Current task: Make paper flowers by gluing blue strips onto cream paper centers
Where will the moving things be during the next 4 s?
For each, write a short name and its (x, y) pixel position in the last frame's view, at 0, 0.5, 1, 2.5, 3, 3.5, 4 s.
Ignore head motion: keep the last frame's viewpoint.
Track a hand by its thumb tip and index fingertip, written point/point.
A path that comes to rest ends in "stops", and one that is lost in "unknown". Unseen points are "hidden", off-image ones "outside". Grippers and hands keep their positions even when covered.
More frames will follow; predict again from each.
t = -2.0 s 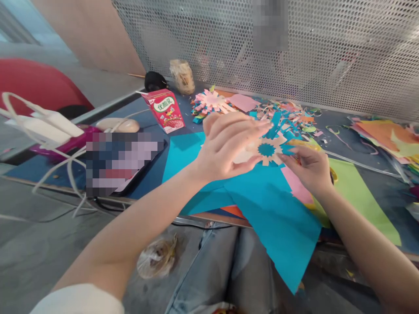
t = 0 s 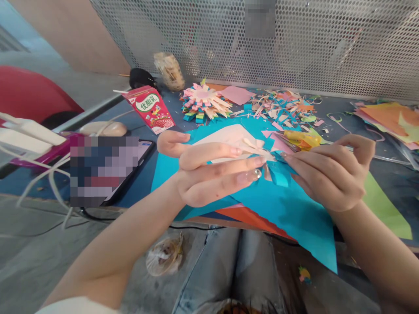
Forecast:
blue and cream paper flower: (268, 159) (269, 158) (266, 157) (253, 166) (256, 154) (265, 150) (265, 152)
right hand: (288, 165)/(283, 166) (287, 163)/(284, 163) (288, 161)/(285, 164) (267, 168)/(270, 169) (274, 160)/(272, 162) (287, 158)/(279, 161) (290, 158)/(283, 163)

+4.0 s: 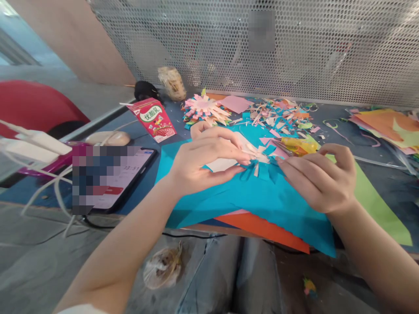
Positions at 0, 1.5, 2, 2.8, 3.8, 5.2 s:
blue and cream paper flower: (261, 160) (262, 158) (259, 165) (258, 166) (249, 174) (252, 178)
left hand: (243, 164)/(252, 164) (240, 185)/(248, 162) (245, 175)/(243, 169) (247, 178)/(242, 168) (243, 162)/(245, 127) (255, 172)/(271, 159)
right hand: (285, 165)/(279, 169) (283, 165)/(280, 167) (282, 170)/(277, 172) (283, 171)/(277, 173) (266, 175)/(266, 177) (263, 175)/(263, 178)

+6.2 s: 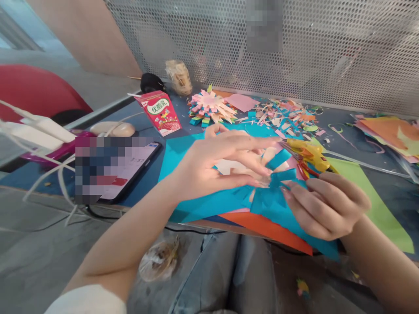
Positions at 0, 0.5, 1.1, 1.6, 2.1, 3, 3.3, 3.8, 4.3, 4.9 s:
blue and cream paper flower: (270, 181) (270, 182) (263, 178) (260, 178) (260, 177) (270, 182) (264, 179) (264, 177) (268, 179) (270, 180)
left hand: (260, 184)/(279, 153) (266, 190)/(301, 172) (262, 171)/(272, 170) (246, 145)/(259, 142) (257, 159)/(274, 142) (260, 171)/(295, 161) (255, 165)/(262, 156) (259, 167)/(272, 144) (258, 171)/(288, 152) (260, 170)/(292, 159)

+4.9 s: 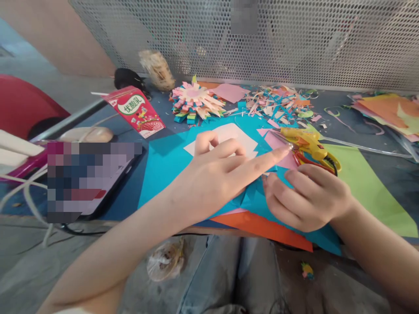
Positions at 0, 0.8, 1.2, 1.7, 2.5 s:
blue and cream paper flower: (261, 177) (252, 154) (267, 137) (270, 132) (308, 99)
left hand: (249, 167)/(283, 152) (231, 133)/(234, 106) (168, 93)/(171, 105) (204, 120)/(210, 116) (275, 149)/(275, 138)
right hand: (266, 192)/(269, 190) (273, 155)/(271, 155) (278, 143)/(279, 138) (280, 139)/(282, 135) (306, 125)/(309, 128)

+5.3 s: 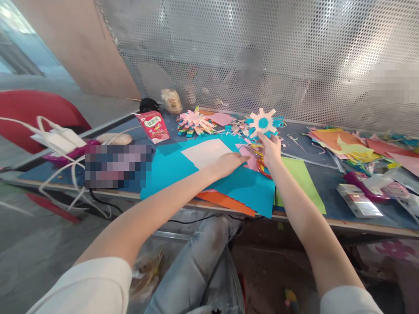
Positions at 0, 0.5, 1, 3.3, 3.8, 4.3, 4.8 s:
blue and cream paper flower: (263, 123) (269, 120) (255, 126) (249, 129) (252, 127) stops
cream paper sheet: (206, 154) (211, 154) (214, 154) (213, 151) (200, 146) (212, 150) (207, 147)
right hand: (257, 132)/(261, 134) (262, 129)/(264, 130) (252, 134)/(255, 134) (248, 139)/(252, 137) (251, 138)/(256, 135) stops

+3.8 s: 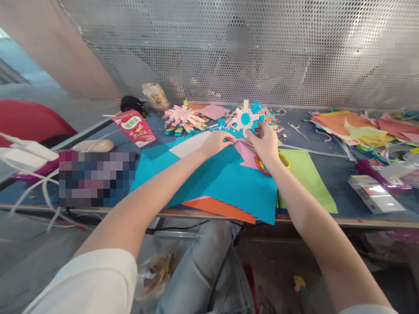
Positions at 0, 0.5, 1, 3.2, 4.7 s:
blue and cream paper flower: (245, 119) (249, 117) (246, 118) (214, 176) (215, 179)
cream paper sheet: (190, 146) (203, 149) (194, 148) stops
left hand: (232, 144)/(236, 141) (222, 130)/(224, 124) (232, 143)/(235, 136) (187, 167)/(177, 171) (202, 199)/(203, 194)
right hand: (246, 131)/(251, 128) (249, 129)/(253, 127) (247, 131)/(251, 129) (201, 191)/(198, 172) (248, 183)/(237, 183)

